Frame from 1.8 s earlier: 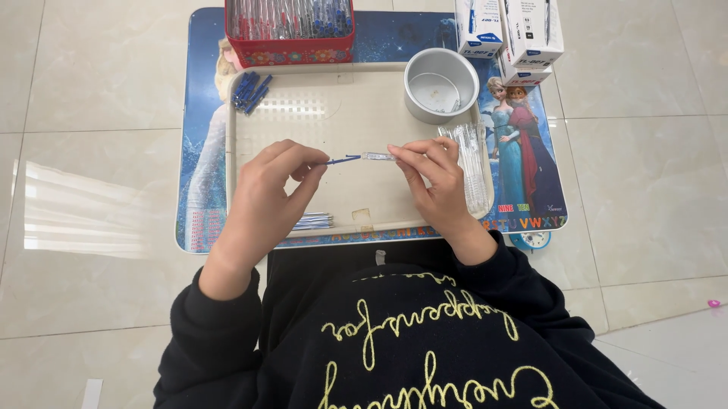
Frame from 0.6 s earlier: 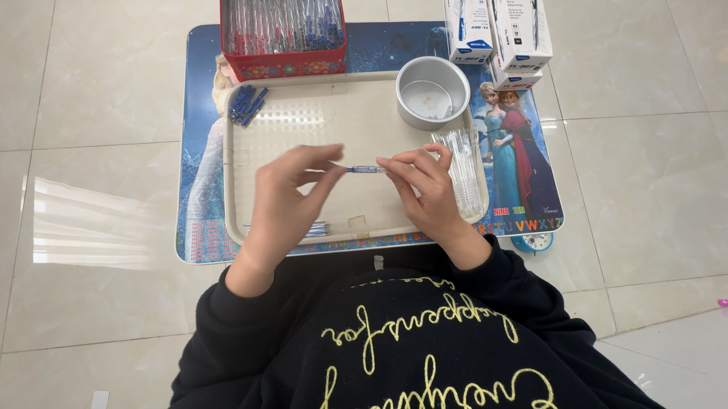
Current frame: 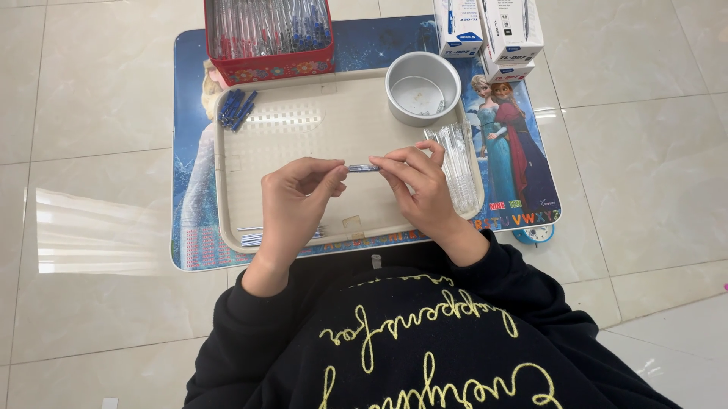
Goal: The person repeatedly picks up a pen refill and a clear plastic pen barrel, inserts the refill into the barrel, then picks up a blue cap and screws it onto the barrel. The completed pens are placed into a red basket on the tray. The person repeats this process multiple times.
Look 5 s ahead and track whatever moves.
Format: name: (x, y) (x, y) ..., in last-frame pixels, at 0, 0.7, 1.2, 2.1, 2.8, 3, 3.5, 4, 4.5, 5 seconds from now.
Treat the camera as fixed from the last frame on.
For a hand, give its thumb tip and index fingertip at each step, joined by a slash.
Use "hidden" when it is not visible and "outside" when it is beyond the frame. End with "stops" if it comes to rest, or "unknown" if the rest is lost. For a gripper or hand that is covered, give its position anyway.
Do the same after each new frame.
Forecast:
clear plastic pen barrel: (371, 168) (329, 79) (305, 29) hidden hidden hidden hidden hidden hidden hidden
thin pen refill: hidden hidden hidden hidden hidden (292, 220) (329, 177) (364, 169) (360, 180) (354, 179)
small metal spring: hidden hidden hidden hidden hidden hidden (441, 122) (377, 161) (377, 170) (371, 172)
left hand: (344, 171)/(344, 166) (307, 35)/(297, 50) (304, 33)/(301, 34) (242, 130)/(239, 122) (270, 221)/(266, 231) (275, 219)/(270, 228) (308, 188)/(311, 189) (380, 170)/(377, 167) (370, 178)/(377, 183) (359, 177)/(370, 186)
right hand: (381, 167)/(370, 159) (391, 160)/(388, 155) (392, 161)/(390, 160) (401, 152)/(398, 145) (414, 109)/(407, 110) (415, 111)/(409, 114) (424, 123)/(424, 114) (383, 154)/(384, 143) (386, 163)/(389, 154) (410, 133)/(415, 129)

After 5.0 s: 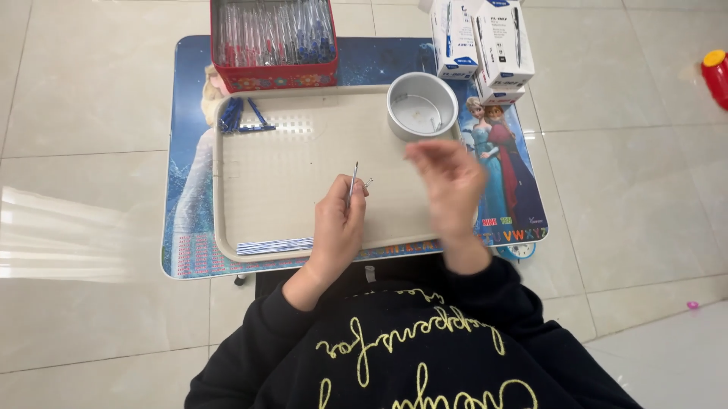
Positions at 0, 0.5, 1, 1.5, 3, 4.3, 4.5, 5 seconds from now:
thin pen refill: (351, 189) (356, 186) (394, 189) (392, 190) (331, 194) hidden hidden hidden
small metal spring: (369, 183) (368, 186) (409, 169) (406, 173) hidden hidden hidden hidden
clear plastic pen barrel: hidden hidden hidden hidden (387, 186) (376, 183) (373, 183) (371, 189)
blue pen cap: (257, 128) (257, 128) (257, 128) (257, 128) (257, 128) (260, 135) (326, 177) (339, 190)
left hand: (357, 187)/(367, 197) (360, 190)/(368, 192) (385, 204)/(396, 196) (384, 201)/(397, 195) (306, 194)/(324, 184) (248, 146)/(248, 142) (304, 182)/(311, 178) (315, 197)/(326, 191)
right hand: (410, 146)/(416, 143) (368, 187)/(364, 175) (417, 161)/(411, 154) (412, 165)/(406, 161) (391, 184)/(385, 178) (378, 186)/(370, 176) stops

